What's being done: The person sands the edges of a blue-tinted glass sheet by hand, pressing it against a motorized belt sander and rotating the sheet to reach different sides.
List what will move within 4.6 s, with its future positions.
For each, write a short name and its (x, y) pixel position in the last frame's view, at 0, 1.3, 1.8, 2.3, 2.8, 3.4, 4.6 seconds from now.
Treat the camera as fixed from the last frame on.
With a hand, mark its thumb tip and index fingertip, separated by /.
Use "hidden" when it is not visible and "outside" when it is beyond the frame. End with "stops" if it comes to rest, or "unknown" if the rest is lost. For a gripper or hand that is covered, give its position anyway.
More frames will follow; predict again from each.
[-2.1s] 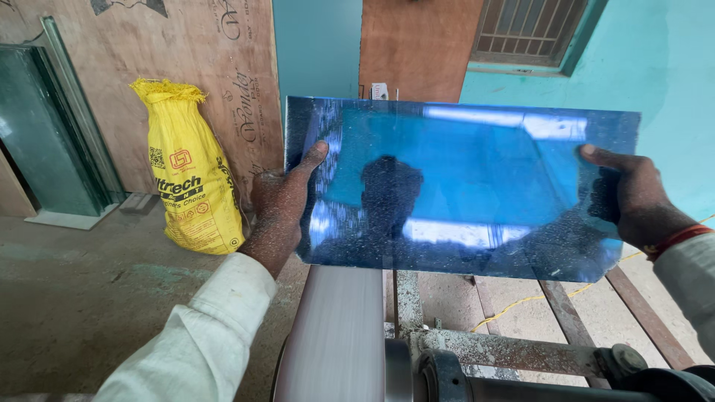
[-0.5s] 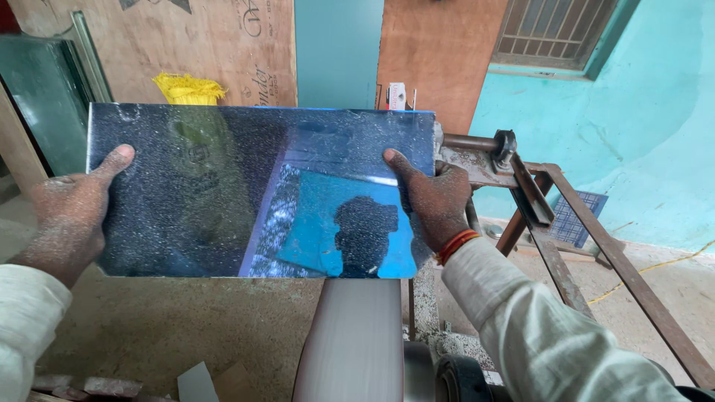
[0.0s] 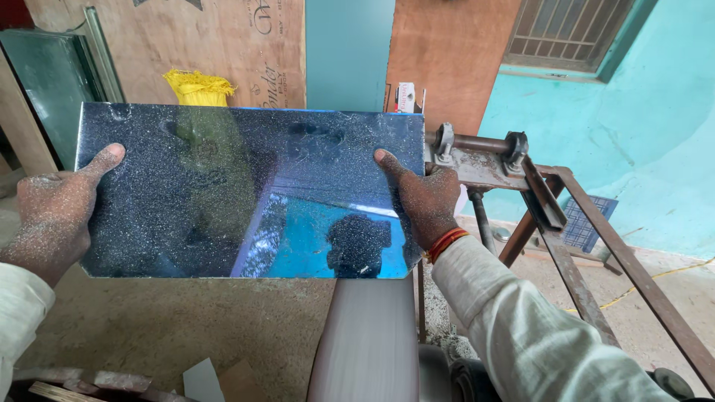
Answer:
blue-tinted glass sheet: (252, 191) (417, 214) (480, 215) (506, 201) (456, 181) (370, 175) (230, 186)
left hand: (117, 154)/(103, 178) (298, 175)/(277, 187) (355, 171)/(336, 186) (367, 156)/(353, 166) (309, 153)/(304, 160) (221, 150)/(222, 156) (67, 153)/(63, 172)
right hand: (379, 159)/(403, 177) (523, 190)/(527, 202) (600, 192)/(611, 216) (651, 180)/(633, 191) (601, 156)/(585, 165) (509, 150)/(502, 158) (375, 155)/(381, 163)

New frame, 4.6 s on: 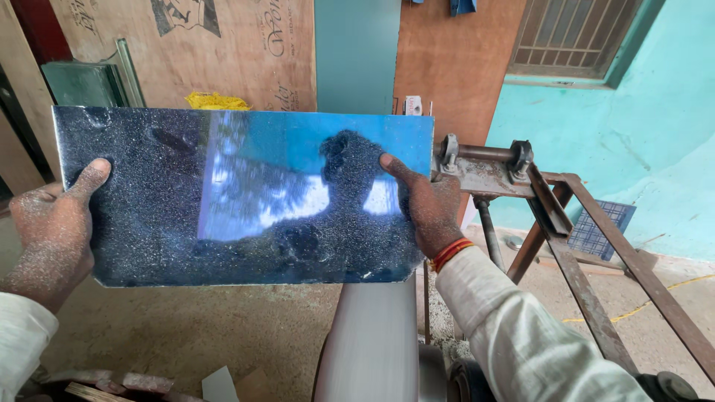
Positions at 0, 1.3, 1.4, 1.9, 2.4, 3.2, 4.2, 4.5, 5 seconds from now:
blue-tinted glass sheet: (250, 198) (472, 215) (481, 217) (517, 215) (519, 205) (446, 194) (299, 198) (269, 208) (282, 219)
left hand: (106, 170)/(102, 186) (347, 173)/(341, 184) (358, 172)/(351, 184) (385, 172)/(372, 188) (379, 165)/(371, 175) (299, 166)/(300, 170) (148, 181)/(154, 192) (126, 188)/(125, 201) (149, 191)/(139, 212)
right hand: (386, 165)/(393, 173) (593, 191)/(602, 212) (605, 189)/(616, 215) (653, 186)/(662, 213) (662, 176)/(661, 201) (588, 161)/(567, 168) (427, 149)/(425, 155) (395, 153)/(399, 162) (397, 174)/(409, 193)

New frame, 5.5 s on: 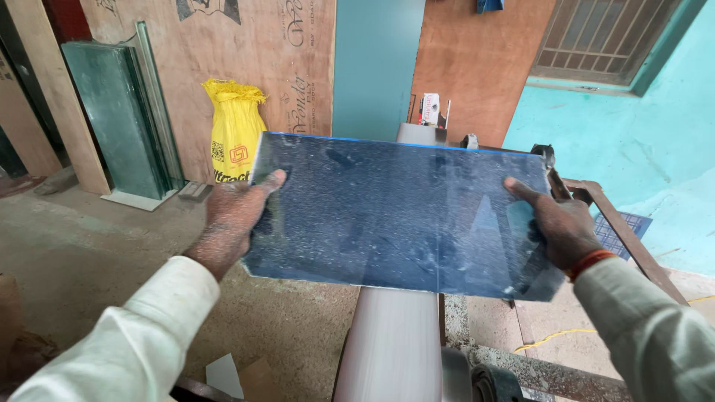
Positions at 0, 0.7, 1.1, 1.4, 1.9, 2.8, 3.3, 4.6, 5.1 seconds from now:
blue-tinted glass sheet: (402, 214) (525, 226) (552, 199) (513, 141) (515, 96) (469, 120) (442, 141) (435, 151) (428, 169)
left hand: (281, 179)/(274, 187) (392, 175)/(378, 196) (398, 157)/(389, 174) (366, 119)/(365, 129) (332, 140)/(349, 147) (342, 166)/(336, 173) (339, 185)/(329, 189) (343, 186)/(329, 191) (347, 191)/(330, 196)
right hand: (511, 184)/(514, 190) (646, 200)/(636, 233) (680, 169)/(671, 205) (669, 123)/(667, 139) (542, 115)/(522, 124) (499, 143)/(490, 151) (474, 155)/(469, 152) (473, 165)/(471, 167) (466, 175)/(468, 174)

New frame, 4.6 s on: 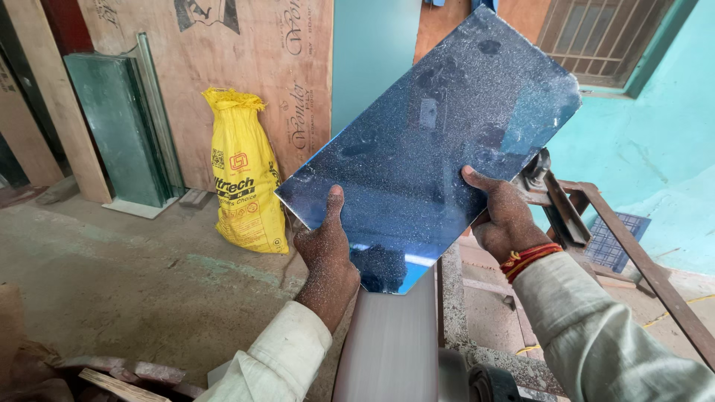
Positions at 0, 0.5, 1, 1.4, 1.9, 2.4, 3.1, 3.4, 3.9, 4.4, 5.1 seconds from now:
blue-tinted glass sheet: (431, 154) (425, 172) (441, 139) (442, 131) (450, 121) (453, 112) (436, 155) (432, 179) (435, 158) (450, 112) (450, 125)
left hand: (341, 191)/(326, 196) (344, 195)/(327, 201) (342, 184)/(303, 184) (342, 183)/(324, 184) (342, 178)/(327, 178) (337, 179)/(297, 180) (346, 187)/(324, 193) (347, 197)/(341, 211) (343, 191)/(336, 204) (321, 167)/(296, 163) (313, 159)/(328, 172)
right hand: (469, 168)/(467, 170) (462, 178)/(465, 177) (473, 160)/(471, 163) (477, 155)/(474, 163) (480, 152)/(477, 154) (478, 149)/(479, 143) (474, 173)/(476, 174) (467, 185)/(474, 184) (470, 168)/(473, 164) (489, 135)/(463, 141) (487, 143)/(472, 156)

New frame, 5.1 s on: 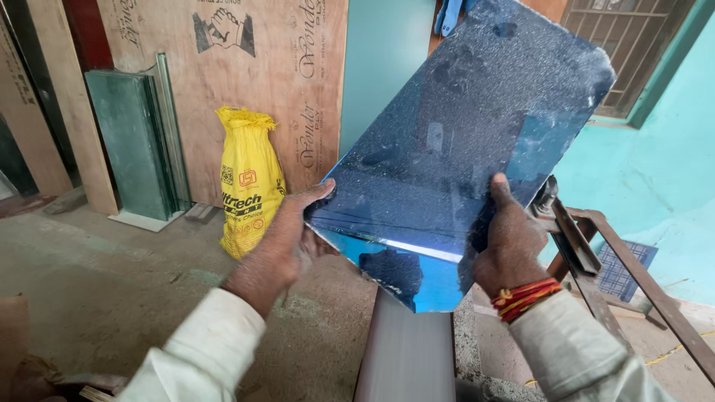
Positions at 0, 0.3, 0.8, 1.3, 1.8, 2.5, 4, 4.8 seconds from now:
blue-tinted glass sheet: (464, 154) (440, 163) (401, 150) (407, 163) (394, 163) (401, 170) (437, 166) (485, 163)
left hand: (328, 182)/(341, 195) (349, 184)/(349, 201) (343, 193)/(340, 196) (349, 199)/(323, 214) (339, 206)/(326, 220) (344, 207)/(330, 221) (374, 209)/(357, 238) (415, 211)/(407, 226)
right hand: (500, 173)/(485, 184) (486, 176)/(480, 191) (431, 194)/(432, 201) (434, 217)/(436, 212) (423, 218)/(426, 222) (429, 223)/(430, 234) (465, 228)/(475, 252) (515, 223)/(524, 241)

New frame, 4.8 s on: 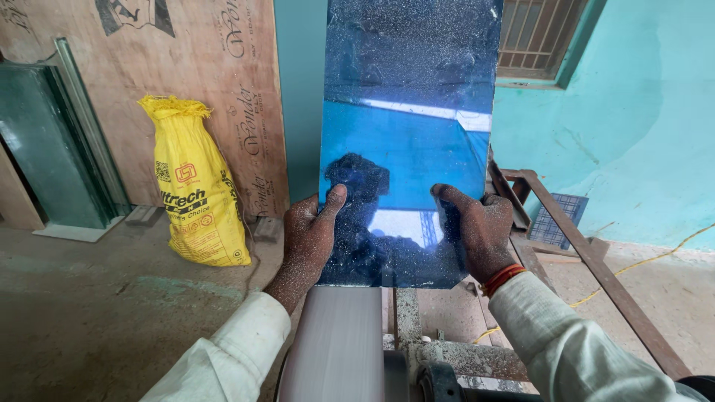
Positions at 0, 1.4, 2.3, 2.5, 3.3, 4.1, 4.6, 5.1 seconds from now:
blue-tinted glass sheet: (406, 132) (403, 139) (406, 137) (405, 135) (339, 133) (336, 144) (377, 163) (403, 159)
left hand: (342, 188)/(339, 203) (338, 192)/(320, 230) (337, 191)/(331, 208) (335, 191)/(326, 215) (268, 194)/(282, 208) (271, 196)/(273, 225) (320, 197)/(315, 206) (348, 197)/(333, 205)
right hand: (439, 189)/(450, 205) (431, 197)/(442, 192) (431, 192)/(445, 198) (430, 194)/(441, 185) (372, 191)/(378, 192) (366, 192)/(378, 203) (408, 201)/(416, 202) (434, 199)/(444, 203)

